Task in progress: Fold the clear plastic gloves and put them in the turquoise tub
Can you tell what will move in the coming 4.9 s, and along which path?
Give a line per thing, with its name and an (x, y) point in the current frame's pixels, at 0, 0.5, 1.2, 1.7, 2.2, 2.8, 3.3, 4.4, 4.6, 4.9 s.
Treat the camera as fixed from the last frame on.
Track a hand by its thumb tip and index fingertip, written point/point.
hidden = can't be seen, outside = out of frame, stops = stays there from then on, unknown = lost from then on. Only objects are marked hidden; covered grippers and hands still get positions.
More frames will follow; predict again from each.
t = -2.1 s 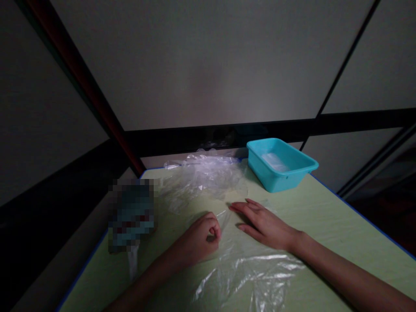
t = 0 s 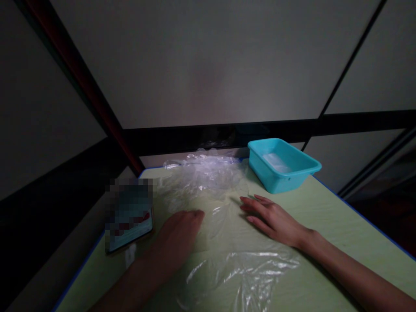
clear plastic glove: (229, 253) (230, 254) (232, 253) (234, 243) (233, 240) (231, 238) (232, 238) (228, 234) stops
left hand: (194, 228)/(204, 223) (229, 252)/(236, 256) (235, 263)/(239, 264) (235, 240)/(238, 240) (228, 243)/(230, 222) (220, 242)/(228, 225) (219, 245)/(228, 225) unknown
right hand: (248, 219)/(238, 201) (268, 305)/(267, 300) (273, 288)/(278, 299) (264, 255)/(261, 261) (259, 252)/(258, 247) (266, 248)/(263, 241) (261, 231)/(260, 232) (262, 231)/(266, 236) (262, 230)/(268, 235) (265, 224)/(270, 227)

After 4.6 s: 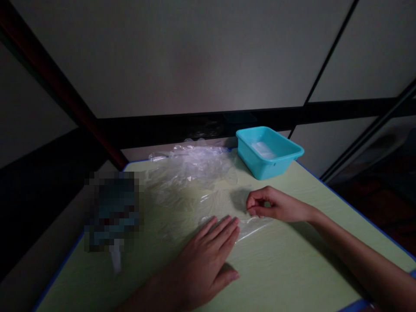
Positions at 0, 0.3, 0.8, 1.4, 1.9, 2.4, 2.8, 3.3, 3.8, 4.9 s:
left hand: (234, 276)/(246, 233) (235, 282)/(248, 236) (237, 286)/(249, 238) (237, 293)/(247, 240) unknown
right hand: (249, 213)/(255, 217) (252, 207)/(256, 210) (251, 214)/(256, 217) (248, 241)/(253, 241) (251, 243)/(254, 242) (269, 230)/(277, 235) (274, 228)/(275, 230) (252, 248)/(252, 244) (263, 230)/(271, 238) (254, 220)/(239, 221)

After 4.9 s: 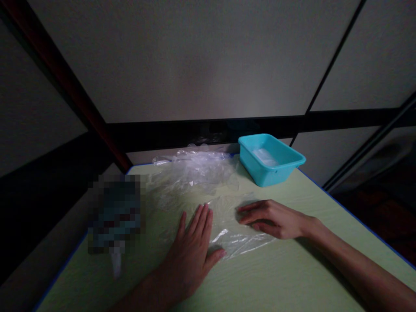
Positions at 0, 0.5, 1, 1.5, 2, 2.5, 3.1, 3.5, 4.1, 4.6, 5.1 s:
clear plastic glove: (220, 227) (221, 232) (220, 240) (224, 248) (224, 251) (227, 250) (227, 249) (226, 249) (228, 252) (228, 250) (226, 248)
left hand: (222, 249)/(214, 214) (224, 251)/(221, 215) (239, 294)/(246, 243) outside/(245, 273) outside/(269, 296) (238, 302)/(254, 277) outside/(251, 261) outside/(255, 291) outside/(229, 247) (221, 263)/(216, 217) outside/(264, 273)
right hand: (254, 228)/(239, 228) (252, 236)/(237, 237) (252, 217)/(241, 217) (250, 218)/(242, 218) (250, 219)/(242, 221) (240, 220)/(224, 213) (245, 216)/(229, 206) (245, 214)/(230, 206) (245, 215)/(230, 207) (243, 217)/(228, 205) (243, 210)/(232, 202)

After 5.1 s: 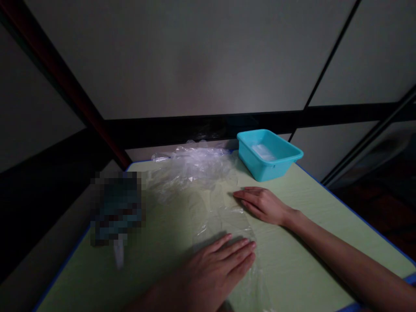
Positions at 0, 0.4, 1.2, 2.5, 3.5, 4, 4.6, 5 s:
clear plastic glove: (225, 239) (225, 239) (226, 244) (228, 246) (223, 253) (223, 252) (225, 228) (219, 222)
left hand: (251, 304)/(262, 262) (250, 295)/(260, 265) (256, 307)/(270, 284) (195, 223)/(224, 221) (191, 202)/(228, 220) (198, 205)/(231, 225) (211, 249)/(234, 236) (211, 218)/(228, 220)
right hand: (242, 204)/(231, 196) (242, 201)/(230, 192) (232, 240)/(212, 218) (241, 210)/(220, 198) outside outside (254, 210)/(253, 213) (258, 241)/(247, 233)

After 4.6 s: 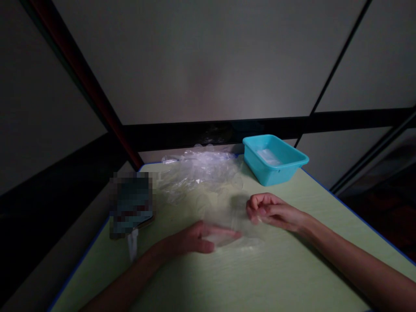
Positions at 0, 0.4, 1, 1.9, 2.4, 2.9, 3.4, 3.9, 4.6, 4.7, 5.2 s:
clear plastic glove: (231, 228) (226, 223) (227, 217) (226, 217) (226, 216) (224, 214) (223, 212) (224, 216) stops
left hand: (218, 246)/(239, 237) (218, 218)/(234, 221) (218, 213)/(233, 214) (217, 213)/(203, 188) (206, 213)/(207, 184) (229, 253)/(234, 221) (230, 255)/(230, 220) (221, 234)/(221, 209) (220, 226)/(215, 203) stops
right hand: (259, 213)/(258, 215) (263, 242)/(252, 235) (247, 215)/(246, 222) (248, 214)/(245, 195) (247, 217)/(240, 200) (238, 274)/(227, 221) (242, 276)/(228, 220) (234, 234)/(228, 203) (229, 229)/(226, 200) stops

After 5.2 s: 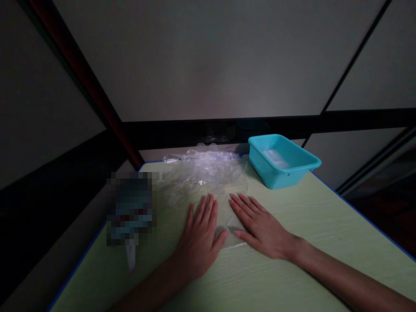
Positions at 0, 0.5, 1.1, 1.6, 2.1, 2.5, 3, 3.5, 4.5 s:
left hand: (224, 230)/(219, 204) (253, 301)/(259, 257) (252, 306)/(254, 270) (248, 275)/(261, 251) (255, 294)/(262, 248) outside/(257, 255) (253, 301)/(261, 251) (252, 307)/(261, 249) (217, 253)/(228, 248)
right hand: (234, 235)/(230, 203) (247, 260)/(224, 220) (223, 297)/(197, 248) (217, 250)/(195, 228) (214, 235)/(194, 216) (225, 260)/(201, 232) (225, 247)/(202, 227) (232, 235)/(209, 214) (258, 253)/(249, 244)

